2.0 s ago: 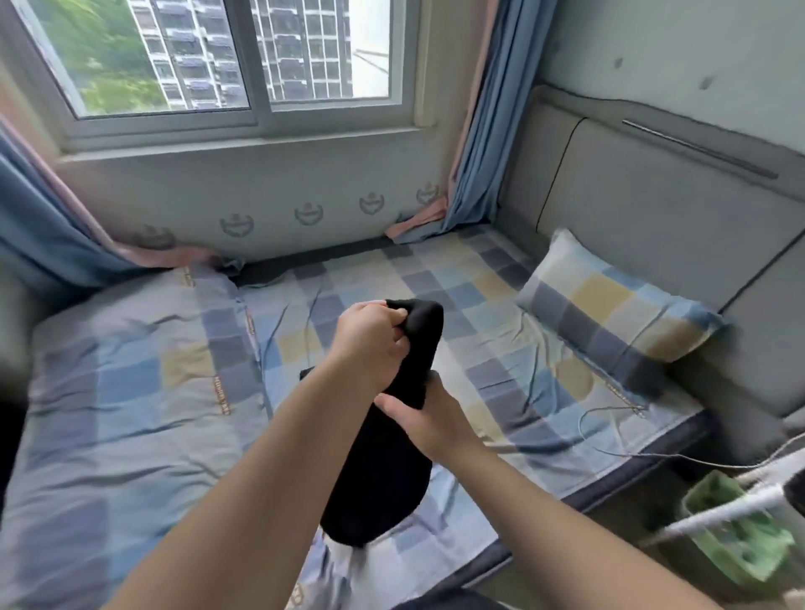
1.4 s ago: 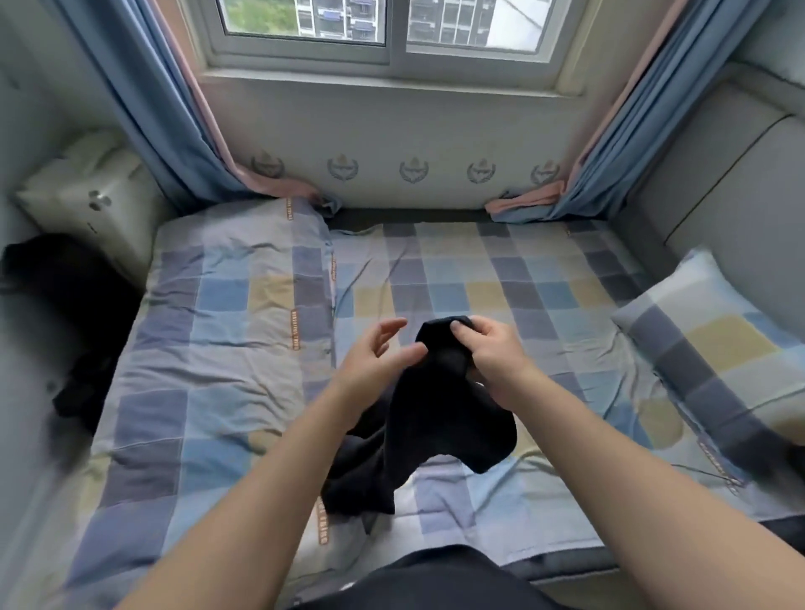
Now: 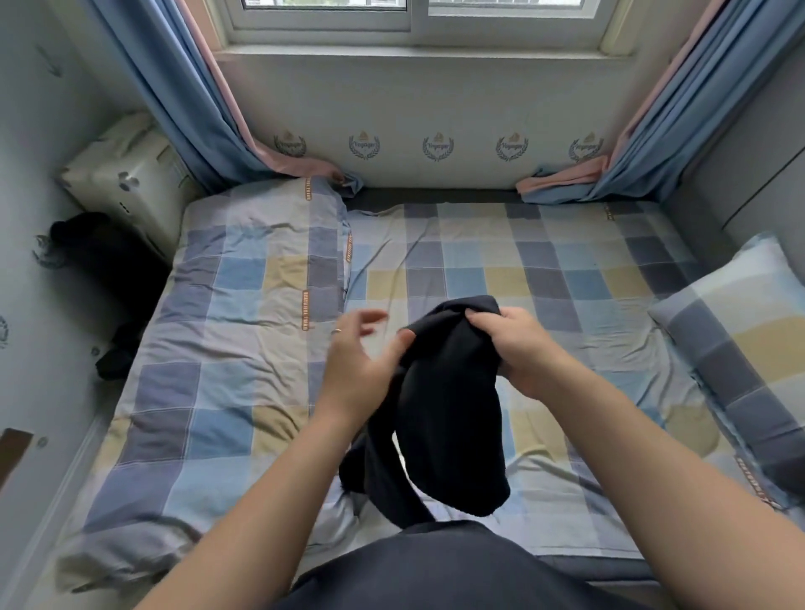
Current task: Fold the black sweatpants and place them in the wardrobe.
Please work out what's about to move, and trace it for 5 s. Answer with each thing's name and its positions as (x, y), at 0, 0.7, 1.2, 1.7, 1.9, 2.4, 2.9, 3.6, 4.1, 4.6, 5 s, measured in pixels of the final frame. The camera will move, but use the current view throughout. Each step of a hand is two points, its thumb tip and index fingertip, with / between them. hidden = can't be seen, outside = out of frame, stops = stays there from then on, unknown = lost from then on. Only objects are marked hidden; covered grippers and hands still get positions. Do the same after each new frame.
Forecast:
black sweatpants with white drawstring: (440, 409) (404, 402) (411, 408) (466, 434) (450, 425) (433, 380) (440, 278) outside hidden outside hidden
left hand: (409, 333)/(386, 317) (359, 329)/(365, 337) (365, 318)/(382, 328) (450, 389)/(433, 355) (394, 351)/(397, 352) (363, 291)/(365, 307) (285, 142)/(294, 141) unknown
right hand: (466, 313)/(456, 324) (440, 494)/(438, 381) (462, 389)/(441, 377) (454, 317)/(453, 318) (467, 326)/(468, 319) (549, 335)/(532, 336) (616, 162)/(593, 157) unknown

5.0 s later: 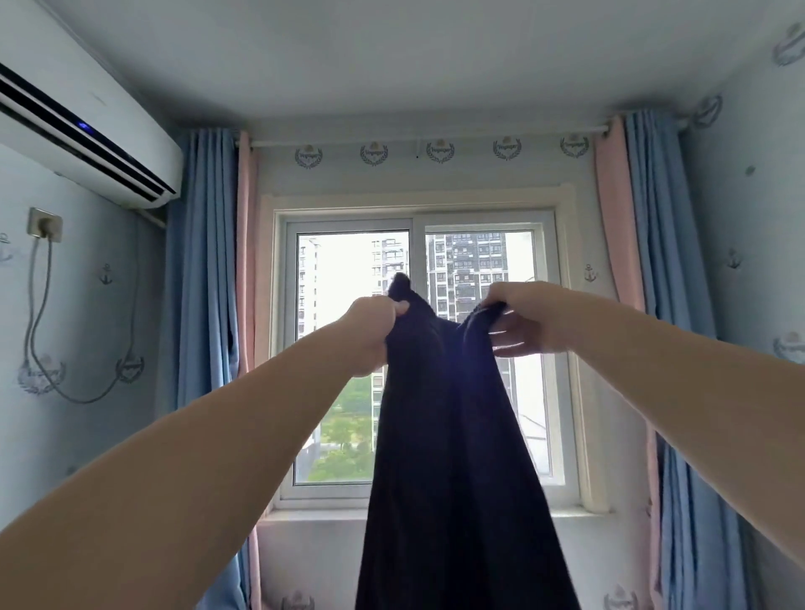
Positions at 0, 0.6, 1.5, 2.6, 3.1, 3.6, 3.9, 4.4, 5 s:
black sweatpants with white drawstring: (453, 465) (469, 469) (416, 528) outside outside outside outside stops
left hand: (407, 313)/(410, 317) (415, 353)/(413, 341) (108, 274)/(136, 272) outside outside outside outside outside unknown
right hand: (484, 312)/(483, 317) (493, 296)/(497, 305) (356, 309)/(400, 324) outside outside outside outside outside unknown

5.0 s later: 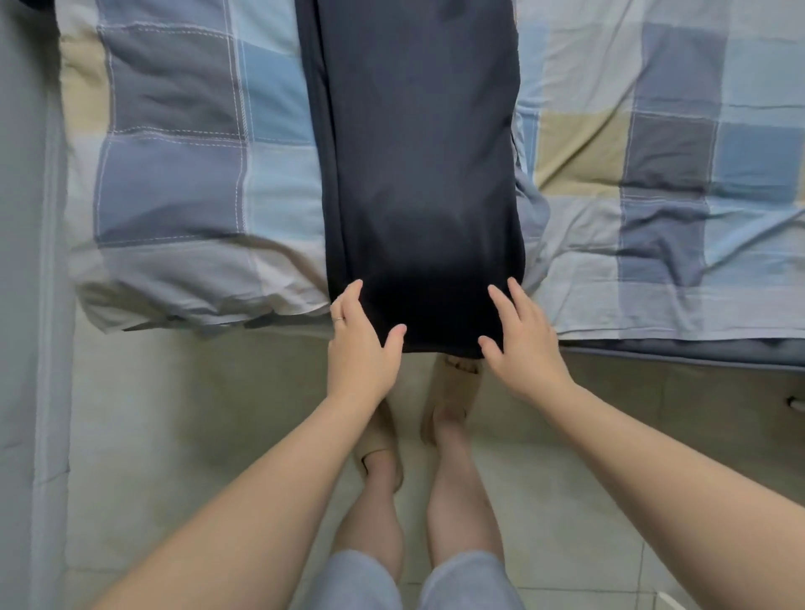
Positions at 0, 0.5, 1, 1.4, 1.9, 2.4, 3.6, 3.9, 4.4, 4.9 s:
black sweatpants with white drawstring: (421, 170) (412, 201) (410, 211) (413, 235) (420, 257) (439, 331) (453, 165) (450, 114) (437, 134) (430, 133)
left hand: (399, 325)/(360, 283) (347, 327)/(344, 339) (368, 317)/(338, 320) (384, 411)/(374, 403) (352, 501)/(358, 488) outside (295, 143)/(306, 160) outside outside (370, 217)/(330, 212)
right hand: (483, 338)/(493, 287) (478, 319)/(473, 318) (457, 317)/(476, 298) (455, 393)/(457, 386) (467, 503)/(476, 482) outside (727, 130)/(738, 140) outside outside (511, 219)/(533, 212)

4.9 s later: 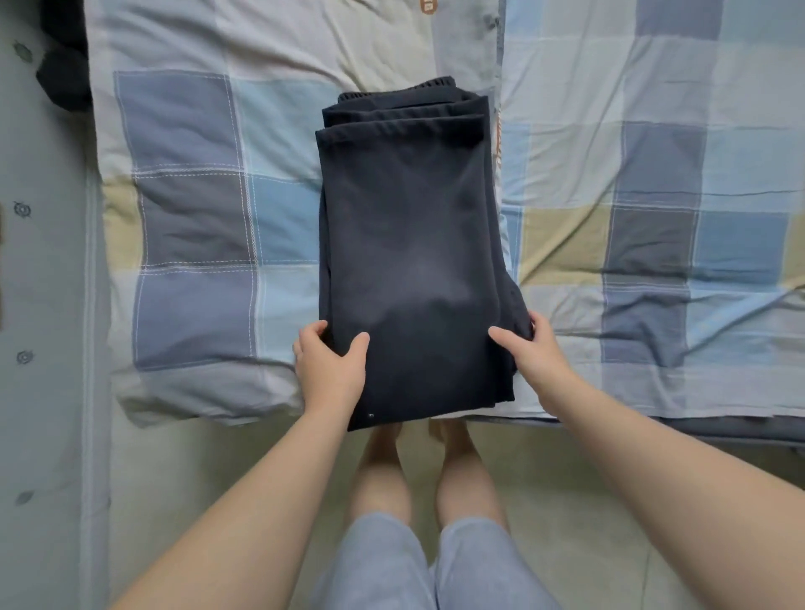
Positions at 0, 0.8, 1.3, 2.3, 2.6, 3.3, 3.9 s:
black sweatpants with white drawstring: (415, 258) (418, 282) (434, 364) (418, 226) (421, 224) (434, 288) (436, 390)
left hand: (363, 335)/(329, 325) (366, 423)/(361, 422) (345, 536)/(346, 524) (389, 267)/(373, 231) (379, 241)/(318, 223) (397, 297)/(388, 312) (385, 389)/(373, 409)
right hand: (490, 330)/(514, 313) (490, 425)/(493, 417) (526, 510)/(527, 499) (452, 237)/(460, 203) (487, 230)/(508, 230) (487, 258)/(482, 273) (505, 390)/(493, 399)

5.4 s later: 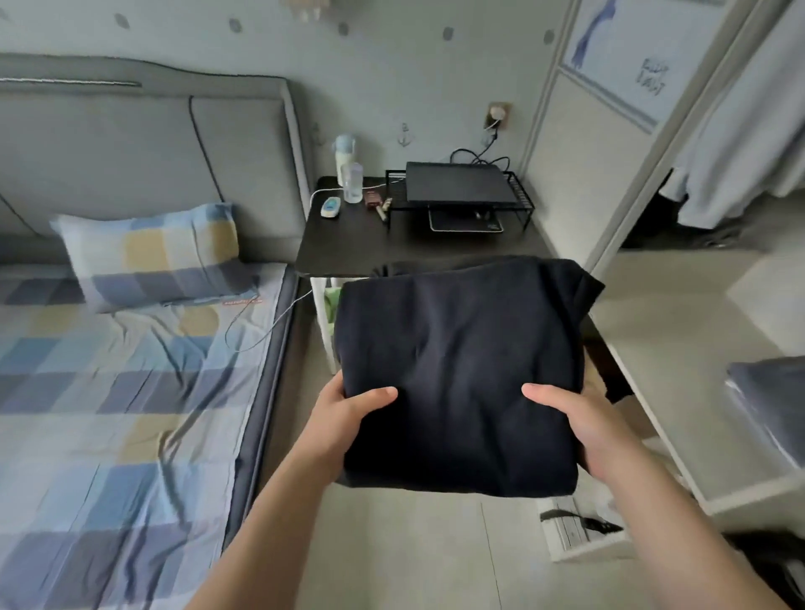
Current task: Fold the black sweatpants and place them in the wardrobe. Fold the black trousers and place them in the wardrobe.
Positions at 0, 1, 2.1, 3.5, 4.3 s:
black sweatpants with white drawstring: (463, 377) (770, 291) outside outside outside
left hand: (396, 393)/(389, 367) (722, 280)/(714, 273) outside (713, 337)/(717, 332) (486, 276)/(479, 253)
right hand: (518, 395)/(527, 356) outside outside (748, 352)/(771, 351) (553, 281)/(564, 251)

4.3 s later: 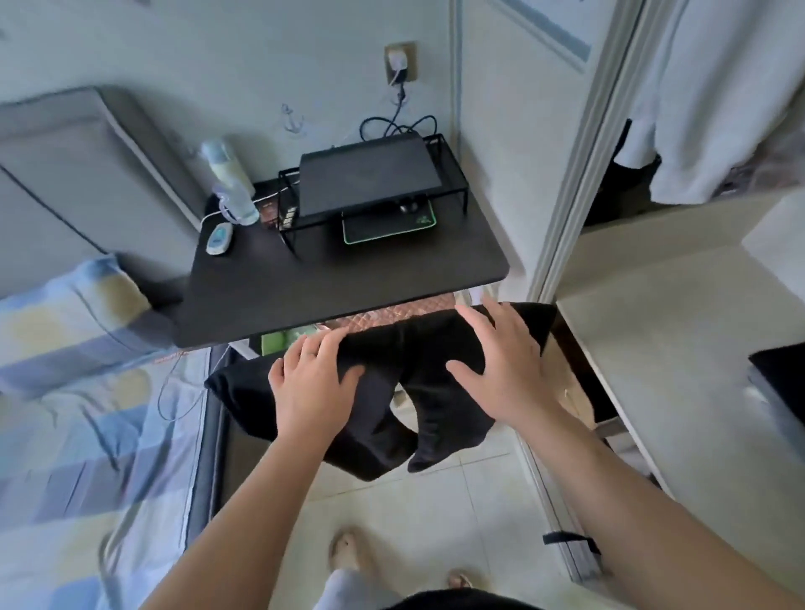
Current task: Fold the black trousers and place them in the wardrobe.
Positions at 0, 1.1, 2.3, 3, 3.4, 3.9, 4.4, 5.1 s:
plain black trousers: (390, 377) (9, 560) outside outside outside outside outside outside
left hand: (355, 364)/(342, 329) outside outside outside outside outside outside outside
right hand: (450, 359)/(462, 304) outside outside outside outside outside outside outside

